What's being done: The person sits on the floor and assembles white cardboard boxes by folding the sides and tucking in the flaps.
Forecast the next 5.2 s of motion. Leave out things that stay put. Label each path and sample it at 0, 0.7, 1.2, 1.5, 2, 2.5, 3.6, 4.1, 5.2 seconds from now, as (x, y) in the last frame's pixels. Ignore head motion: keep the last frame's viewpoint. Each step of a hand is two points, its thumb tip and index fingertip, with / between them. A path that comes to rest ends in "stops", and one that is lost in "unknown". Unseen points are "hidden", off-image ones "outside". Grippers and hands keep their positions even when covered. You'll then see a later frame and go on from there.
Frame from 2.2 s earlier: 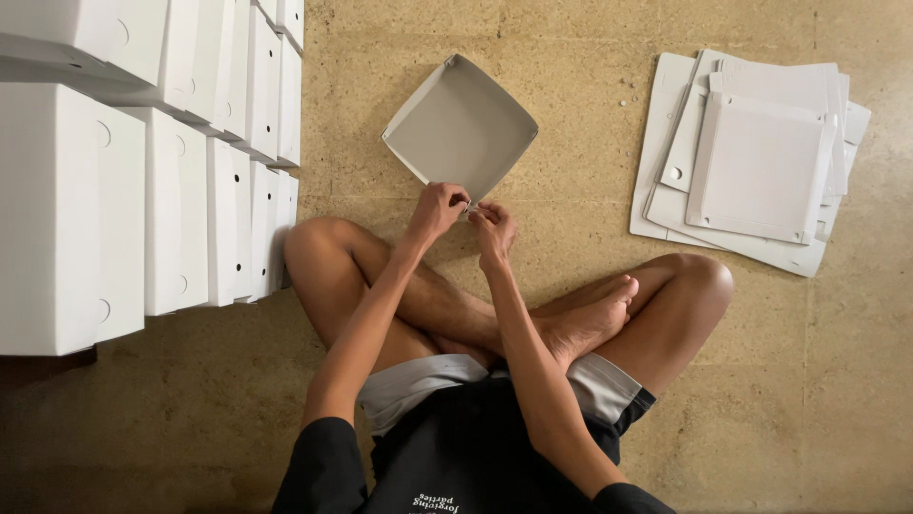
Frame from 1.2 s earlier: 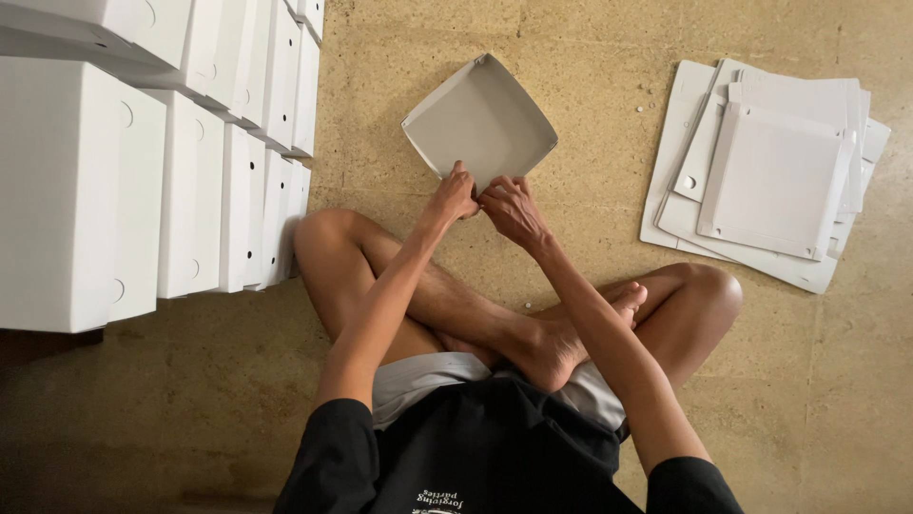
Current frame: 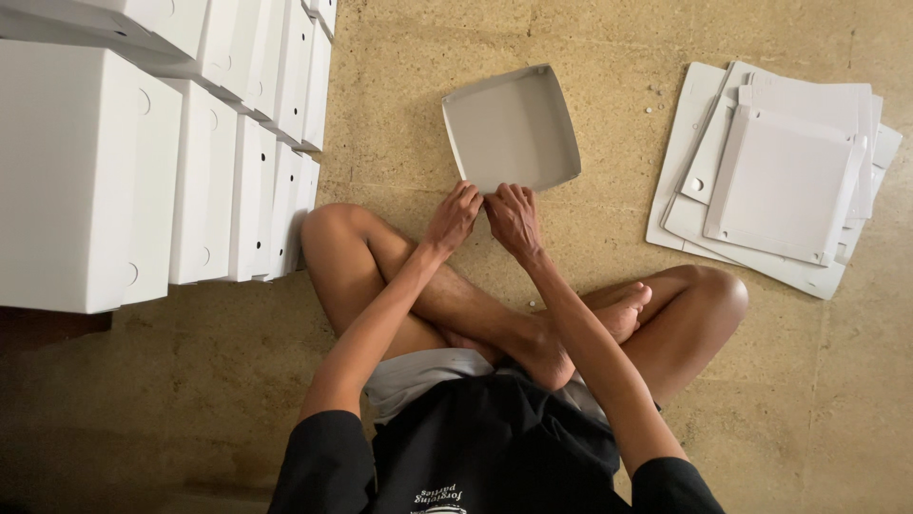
folded cardboard box lid: (511, 131) (513, 133) (532, 158) (533, 158) (533, 159) (535, 160) (563, 63) stops
large white cardboard box blank: (710, 151) (710, 151) (710, 151) (710, 151) (710, 151) (710, 151) (710, 151) (718, 148) (729, 153)
bunch of small white cardboard blanks: (787, 177) (787, 177) (787, 177) (787, 177) (787, 177) (787, 177) (830, 176) (840, 157) (847, 150)
left hand: (476, 205)/(477, 204) (480, 206)/(477, 209) (482, 221)/(479, 217) (481, 221)/(472, 175) (486, 219)/(483, 180) (489, 222)/(483, 175) (579, 153)/(597, 120) (715, 198)/(703, 166) (720, 179)/(713, 171)
right hand: (484, 200)/(489, 203) (486, 206)/(487, 205) (489, 218)/(492, 221) (488, 218)/(489, 220) (486, 217)/(492, 220) (483, 218)/(491, 220) (730, 200)/(779, 169) (742, 200)/(777, 166) (792, 201)/(796, 163)

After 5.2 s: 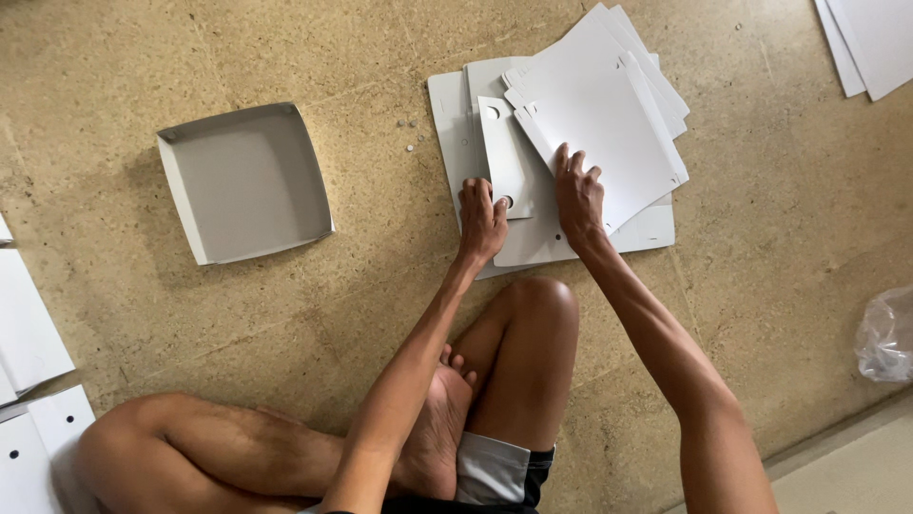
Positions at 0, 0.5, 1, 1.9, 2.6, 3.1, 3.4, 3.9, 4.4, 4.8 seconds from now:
large white cardboard box blank: (508, 160) (534, 172) (513, 185) (578, 152) (517, 166) (510, 171) (509, 163) stops
bunch of small white cardboard blanks: (599, 126) (613, 123) (598, 162) (665, 124) (643, 157) (643, 147) (645, 149) (639, 147) (641, 153) (643, 154)
left hand: (503, 201)/(493, 195) (502, 205)/(485, 198) (508, 195)/(492, 174) (541, 143)/(521, 89) (456, 203)/(412, 147) (462, 279)/(458, 205) (460, 268)/(448, 220) (454, 270)/(454, 213) (461, 257)/(448, 234) (450, 256)/(457, 233)
right hand: (581, 188)/(567, 149) (630, 194)/(616, 151) (604, 231)/(591, 203) (683, 197)/(692, 165) (649, 215)/(647, 182) (658, 206)/(655, 169) stops

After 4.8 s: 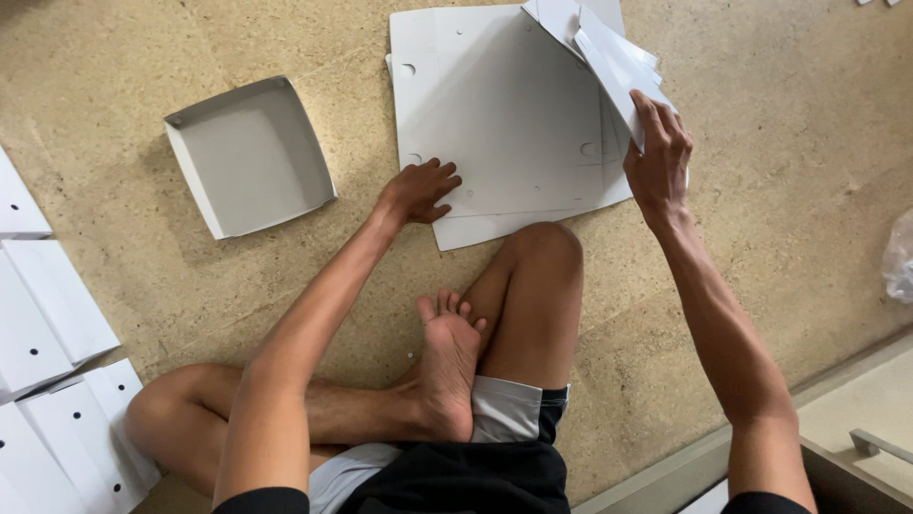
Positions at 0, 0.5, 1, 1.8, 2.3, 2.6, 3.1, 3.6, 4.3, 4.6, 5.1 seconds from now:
folded cardboard box lid: (250, 157) (250, 157) (250, 157) (250, 157) (250, 157) (250, 157) (250, 157) (250, 157) (200, 95) (193, 91) (199, 83)
large white cardboard box blank: (496, 111) (493, 115) (490, 114) (498, 73) (483, 3) (357, 69) (144, 180) (310, 262) (280, 263) (259, 252) (273, 235)
bunch of small white cardboard blanks: (613, 63) (614, 63) (625, 64) (648, 43) (659, 46) (616, 58) (546, 134) (567, 116) stops
left hand: (448, 209)/(453, 186) (546, 220)/(582, 192) (578, 214)/(608, 191) (511, 168)/(528, 163) outside/(402, 30) unknown
right hand: (644, 131)/(636, 89) (646, 131)/(637, 90) (652, 126)/(647, 86) (676, 112)/(683, 65) (678, 97)/(688, 68) (626, 143)/(629, 88) (510, 224)/(505, 169) (360, 148)/(355, 143) (303, 54)/(300, 57) (298, 62)/(297, 72) (293, 89)/(268, 78)

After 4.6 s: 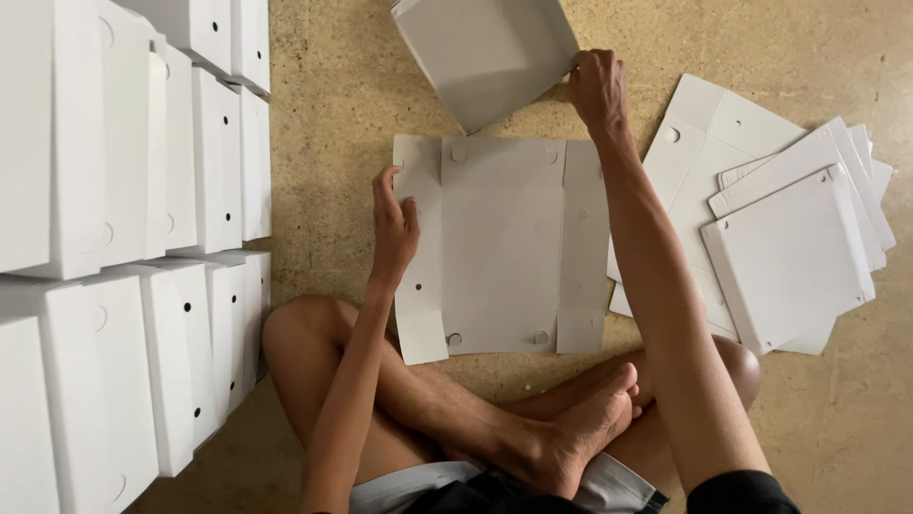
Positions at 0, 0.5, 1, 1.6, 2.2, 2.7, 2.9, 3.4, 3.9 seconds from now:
folded cardboard box lid: (488, 43) (510, 43) (517, 85) stops
large white cardboard box blank: (499, 246) (501, 228) (512, 235) (522, 242) (516, 246) (517, 240) (517, 234) (511, 226) (528, 208)
left hand: (407, 199)/(403, 171) (417, 175)/(414, 146) (441, 268)/(404, 226) (444, 281)/(444, 234) (428, 284)/(418, 252) (498, 343)/(501, 302) (514, 336)/(516, 308) (515, 320)/(518, 307) (541, 292)/(518, 289)
right hand: (585, 66)/(575, 73) (575, 92)/(563, 71) (583, 297)/(627, 262) (583, 280)/(605, 244) (611, 299)/(635, 256) (582, 317)/(583, 313) (567, 291)/(573, 291) (556, 293)/(562, 289) (573, 279)/(558, 272)

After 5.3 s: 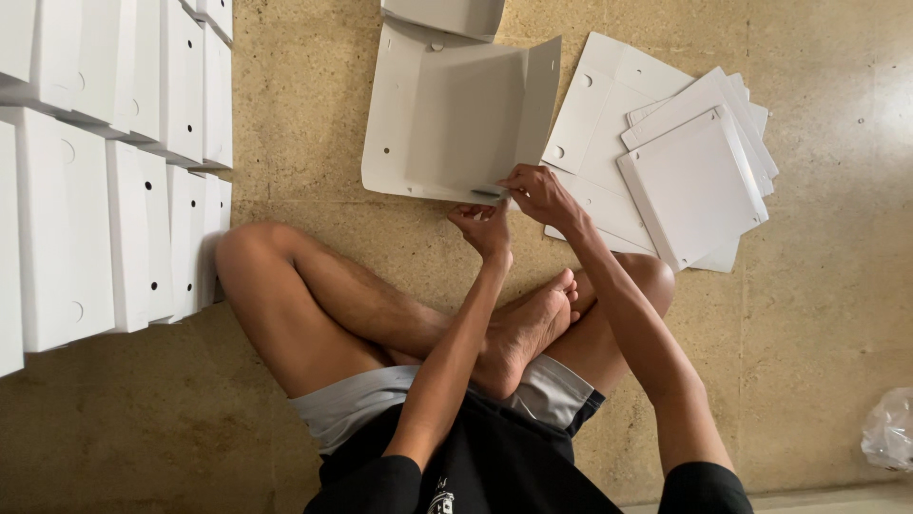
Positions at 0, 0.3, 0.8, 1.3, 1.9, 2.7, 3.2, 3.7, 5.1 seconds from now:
left hand: (504, 197)/(469, 208) (505, 190)/(468, 205) (505, 190)/(468, 203) (503, 193)/(468, 204) (502, 191)/(466, 205) (497, 192)/(463, 199) (502, 191)/(467, 194) (391, 216)/(367, 182) (453, 187)/(452, 179)
right hand: (509, 191)/(498, 184) (511, 191)/(499, 184) (510, 189)/(498, 179) (508, 192)/(494, 184) (505, 190)/(493, 182) (506, 180)/(495, 185) (500, 179)/(494, 186) (504, 193)/(493, 174) (521, 198)/(520, 173)

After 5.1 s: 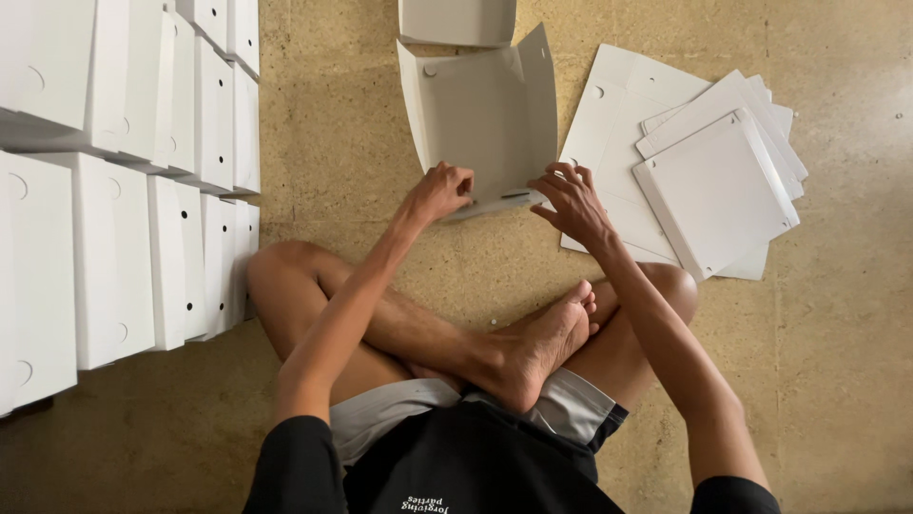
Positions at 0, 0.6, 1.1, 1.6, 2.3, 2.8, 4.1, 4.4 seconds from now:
large white cardboard box blank: (478, 128) (480, 125) (485, 121) (492, 116) (490, 110) (487, 114) (494, 121) (493, 119)
left hand: (467, 201)/(465, 194) (496, 224)/(487, 195) (532, 200)/(531, 180) (521, 205)/(529, 183) (530, 190)/(531, 188) (487, 166)/(489, 149) (466, 180)/(464, 185) (465, 185)/(462, 190)
right hand: (533, 210)/(531, 185) (532, 202)/(532, 181) (535, 197)/(536, 181) (540, 182)/(536, 187) (538, 182)/(535, 189) (543, 178)/(534, 170) (458, 202)/(513, 195) (458, 201)/(511, 194)

